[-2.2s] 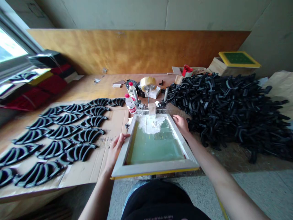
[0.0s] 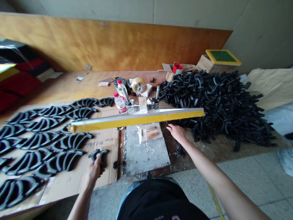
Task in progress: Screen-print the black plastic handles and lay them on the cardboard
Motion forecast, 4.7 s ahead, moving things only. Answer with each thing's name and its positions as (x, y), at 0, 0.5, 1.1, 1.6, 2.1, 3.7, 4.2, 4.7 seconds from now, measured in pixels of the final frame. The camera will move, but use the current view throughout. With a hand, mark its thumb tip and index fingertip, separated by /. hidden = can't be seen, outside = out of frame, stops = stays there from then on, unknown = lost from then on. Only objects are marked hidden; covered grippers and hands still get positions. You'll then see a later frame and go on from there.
hinged screen-printing frame with green mesh: (140, 119) (140, 119) (147, 148) (147, 146) (148, 145) (144, 113) (147, 113) (148, 142)
small flat squeegee: (143, 105) (143, 105) (143, 105) (140, 134) (138, 130) (140, 106) stops
black plastic handle: (95, 155) (98, 162) stops
black plastic handle: (168, 126) (150, 130) hidden hidden hidden (90, 168) stops
black plastic handle: hidden hidden hidden hidden hidden (164, 127) (145, 133) hidden
left hand: (104, 154)/(106, 162) (102, 147)/(104, 151) (120, 145)/(122, 140) (128, 148)/(126, 143) (126, 147)/(123, 142) (97, 154)/(98, 161) (102, 117)/(111, 117) (109, 139)/(119, 138)
right hand: (166, 130)/(167, 130) (153, 133)/(151, 131) (161, 115)/(160, 110) (148, 133)/(148, 134) (145, 131)/(143, 129) (161, 129)/(162, 128) (148, 137)/(144, 137) (165, 120)/(161, 117)

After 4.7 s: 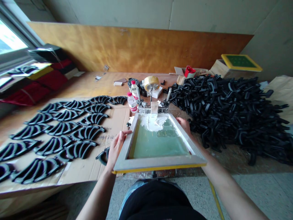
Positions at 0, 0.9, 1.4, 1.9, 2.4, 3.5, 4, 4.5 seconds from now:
hinged screen-printing frame with green mesh: (157, 141) (155, 145) (155, 145) (155, 145) (155, 145) (155, 116) (155, 116) (157, 144)
small flat squeegee: (154, 108) (147, 125) (151, 119) (150, 125) (153, 110) (155, 105) stops
black plastic handle: hidden hidden hidden hidden hidden (95, 165) (103, 159) (103, 159)
black plastic handle: hidden hidden hidden hidden hidden (188, 142) (155, 132) hidden
left hand: (124, 133)/(131, 134) (135, 147)/(134, 142) (135, 147)/(134, 142) (136, 147)/(134, 142) (132, 143)/(132, 138) (101, 166)/(100, 173) (115, 129)/(117, 132) (128, 135)/(133, 135)
right hand: (175, 121)/(171, 119) (152, 126)/(153, 125) (158, 121)/(156, 121) (157, 129)/(156, 131) (156, 113)/(153, 104) (192, 140)/(187, 139) (155, 135)/(153, 133) (171, 121)/(170, 114)

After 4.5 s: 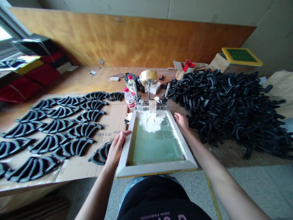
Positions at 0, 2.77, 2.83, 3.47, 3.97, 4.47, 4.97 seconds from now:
hinged screen-printing frame with green mesh: (155, 141) (157, 111) (157, 111) (156, 113) (154, 141) stops
small flat squeegee: (152, 106) (152, 106) (152, 106) (152, 106) (152, 106) (152, 129) (152, 111)
left hand: (125, 133)/(130, 132) (108, 143)/(110, 149) (112, 137)/(115, 142) (119, 111)/(128, 110) (133, 140)/(130, 134) (134, 141)/(132, 137) (130, 138)/(130, 134)
right hand: (170, 118)/(169, 111) (152, 126)/(156, 128) (149, 126)/(152, 126) (149, 132)/(147, 126) (163, 112)/(163, 103) (156, 130)/(155, 132) (152, 115)/(149, 107)

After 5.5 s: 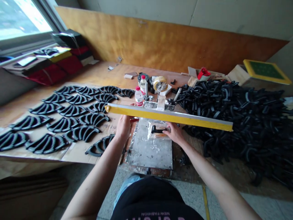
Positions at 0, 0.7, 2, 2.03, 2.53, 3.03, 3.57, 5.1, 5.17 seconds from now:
hinged screen-printing frame with green mesh: (164, 116) (183, 109) stops
black plastic handle: (117, 140) (117, 140) (118, 131) (118, 131) (117, 132) (115, 132) (115, 131) (130, 102) (130, 102)
black plastic handle: (111, 141) (111, 141) (112, 134) (112, 134) (111, 134) (109, 133) (109, 132) (126, 101) (126, 101)
black plastic handle: (106, 141) (106, 141) (106, 141) (106, 141) (106, 137) (105, 136) (104, 135) (122, 101) (122, 101)
black plastic handle: (101, 145) (101, 145) (101, 145) (101, 145) (100, 140) (100, 140) (100, 138) (119, 101) (119, 101)
black plastic handle: (91, 152) (91, 152) (90, 146) (90, 146) (93, 144) (96, 144) (98, 144) (115, 102) (115, 102)
black plastic handle: (158, 130) (125, 151) (85, 152) (85, 152) (86, 152) (87, 152) (87, 152) (112, 141) (112, 141)
left hand: (128, 109)/(134, 107) (116, 149)/(117, 155) (93, 150)/(95, 146) (94, 150)/(96, 145) (96, 148)/(97, 144) (96, 148)/(98, 143) (94, 149)/(98, 142) (109, 150)/(111, 149) (110, 149)/(113, 148)
right hand: (167, 129)/(167, 124) (122, 156)/(121, 151) (111, 139)/(114, 137) (111, 140)/(114, 138) (109, 141)/(114, 141) (100, 149)/(99, 141) (98, 147)/(101, 142) (128, 122)/(127, 119) (141, 124)/(140, 122)

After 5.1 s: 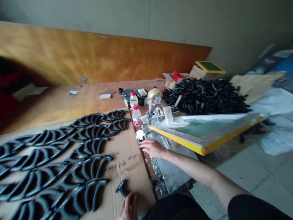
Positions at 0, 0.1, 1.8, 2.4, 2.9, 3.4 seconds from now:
hinged screen-printing frame with green mesh: (204, 129) (204, 129) (195, 153) (184, 154) (184, 155) (196, 129)
small flat squeegee: (168, 114) (168, 114) (168, 114) (187, 140) (200, 141) (219, 122)
left hand: (135, 195)/(136, 191) (136, 193)/(137, 189) (169, 152)/(165, 150) (167, 162)/(157, 157) (171, 161)/(158, 156) (174, 137)/(163, 130)
right hand: (144, 148)/(141, 146) (159, 144)/(156, 142) (192, 121)/(188, 120) (180, 141)/(179, 142) (180, 142)/(178, 143) (188, 118)/(186, 118)

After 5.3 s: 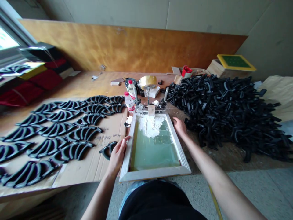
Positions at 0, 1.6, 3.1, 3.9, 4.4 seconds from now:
hinged screen-printing frame with green mesh: (153, 145) (155, 112) (157, 114) (157, 114) (153, 144)
black plastic handle: hidden (155, 131) hidden (99, 155) (99, 155)
black plastic handle: hidden hidden (185, 126) (149, 132) hidden
left hand: (126, 140)/(129, 137) (118, 115)/(125, 113) unknown
right hand: (169, 122)/(168, 118) (161, 129)/(161, 124) (183, 126)/(182, 125) (149, 137)/(147, 129) (166, 112)/(167, 104)

